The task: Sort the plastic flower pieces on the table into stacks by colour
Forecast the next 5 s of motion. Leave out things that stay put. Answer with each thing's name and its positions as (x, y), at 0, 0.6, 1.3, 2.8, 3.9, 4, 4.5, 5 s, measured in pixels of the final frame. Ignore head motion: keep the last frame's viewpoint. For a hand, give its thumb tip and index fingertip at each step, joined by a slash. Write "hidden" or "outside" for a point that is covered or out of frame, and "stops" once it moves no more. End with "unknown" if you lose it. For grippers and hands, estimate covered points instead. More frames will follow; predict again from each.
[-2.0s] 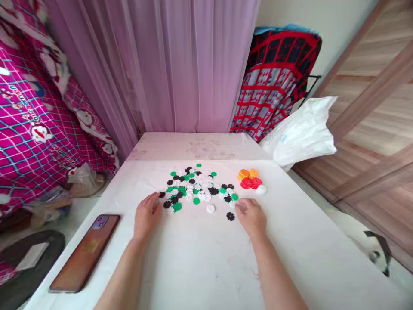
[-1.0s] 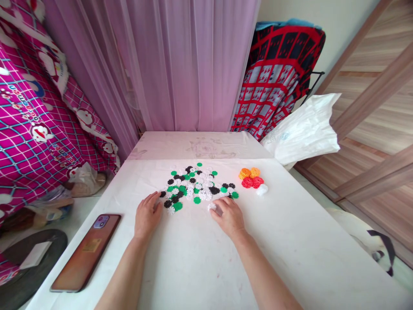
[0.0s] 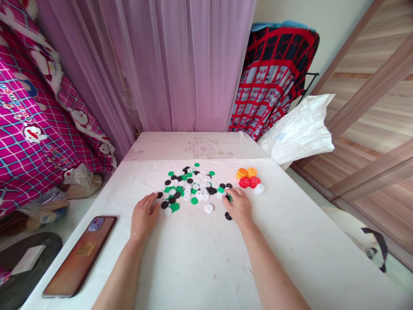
white plastic flower piece: hidden (224, 198) (210, 205) (209, 208) hidden hidden hidden hidden
white plastic flower piece: (219, 195) (219, 195) hidden (220, 196) (210, 205) stops
right hand: (226, 196)/(224, 191) (226, 201)/(224, 196) (210, 208)/(209, 204) (220, 198)/(223, 195) (211, 208)/(210, 206) (210, 208)/(210, 207) (232, 198)/(229, 191) (235, 196)/(235, 193)

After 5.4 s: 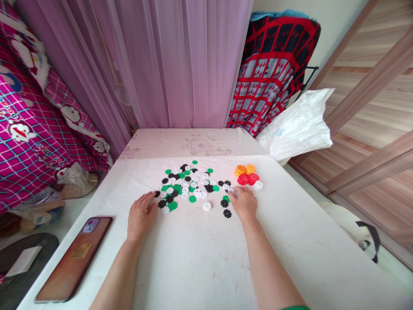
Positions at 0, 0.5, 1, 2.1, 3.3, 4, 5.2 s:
white plastic flower piece: (230, 191) (208, 203) (207, 205) (208, 205) hidden hidden hidden
white plastic flower piece: hidden (225, 187) (225, 187) (225, 187) (208, 205) (208, 205) hidden
right hand: (232, 192)/(232, 190) (210, 205)/(209, 203) (204, 209)/(205, 199) (225, 187)/(227, 185) (221, 210)/(215, 210) (220, 210)/(213, 212) (186, 206)/(189, 199)

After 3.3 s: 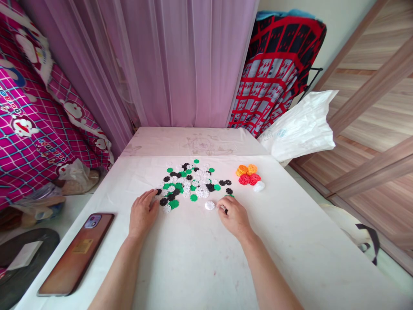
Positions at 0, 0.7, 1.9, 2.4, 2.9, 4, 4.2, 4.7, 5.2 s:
white plastic flower piece: hidden hidden (187, 200) (187, 200) (187, 199) (209, 203) (209, 203) hidden hidden
white plastic flower piece: hidden hidden hidden hidden hidden (200, 193) (200, 193) (199, 193) (212, 194)
right hand: (222, 209)/(216, 209) (222, 209)/(214, 211) (187, 205)/(190, 198) (189, 200)/(190, 198) (187, 203)/(189, 201) (212, 202)/(212, 202) (216, 193)/(213, 192) (200, 195)/(200, 192) (211, 196)/(209, 193)

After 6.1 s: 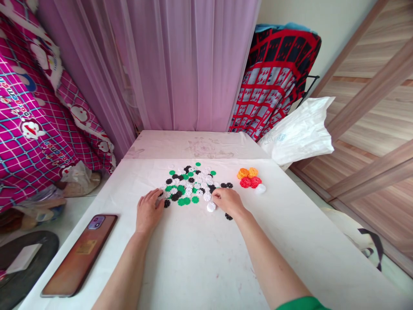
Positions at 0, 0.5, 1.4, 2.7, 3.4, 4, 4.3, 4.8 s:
white plastic flower piece: (206, 196) (205, 195) (211, 200) (211, 205) stops
left hand: (162, 199)/(163, 192) (162, 199)/(163, 191) (162, 199)/(163, 192) (162, 198)/(163, 192) (162, 199)/(163, 192) (162, 199)/(163, 192) (164, 199)/(163, 190) (185, 196)/(181, 184)
right hand: (216, 196)/(213, 199) (204, 198)/(207, 194) (212, 203)/(211, 198) (212, 208)/(210, 201) (215, 219)/(210, 222) (223, 199)/(217, 197) (211, 191)/(205, 186) (221, 189)/(216, 187)

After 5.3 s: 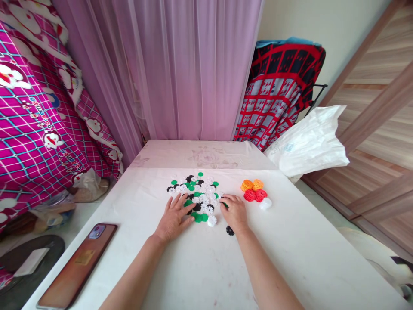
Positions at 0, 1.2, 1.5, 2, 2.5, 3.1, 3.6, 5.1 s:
white plastic flower piece: hidden (212, 208) (216, 206) (212, 219) (213, 219) (212, 220) (212, 220) hidden
white plastic flower piece: hidden hidden hidden hidden hidden hidden (222, 195) (212, 219)
left hand: (191, 216)/(195, 204) (189, 221)/(194, 212) (176, 213)/(178, 201) (171, 208)/(173, 199) (172, 208)/(174, 199) stops
right hand: (223, 203)/(218, 202) (213, 212)/(211, 206) (216, 208)/(215, 205) (214, 221)/(213, 217) (215, 222)/(214, 218) (226, 207)/(223, 207) (222, 196)/(222, 194) (216, 223)/(214, 216)

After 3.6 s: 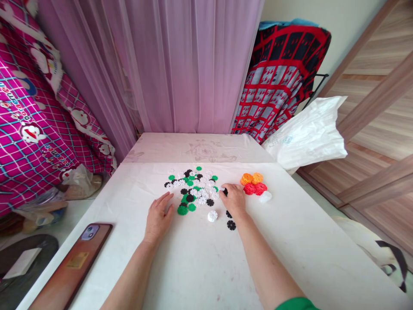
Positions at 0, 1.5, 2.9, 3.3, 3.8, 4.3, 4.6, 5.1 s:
white plastic flower piece: (222, 189) (213, 215) (212, 215) hidden hidden hidden hidden hidden
white plastic flower piece: hidden hidden (221, 212) (215, 213) stops
right hand: (222, 190)/(221, 188) (217, 218)/(215, 212) (221, 214)/(221, 209) (218, 216)/(217, 212) (221, 211)/(220, 209) (226, 195)/(222, 191) (224, 194)/(225, 191) (221, 198)/(223, 185)

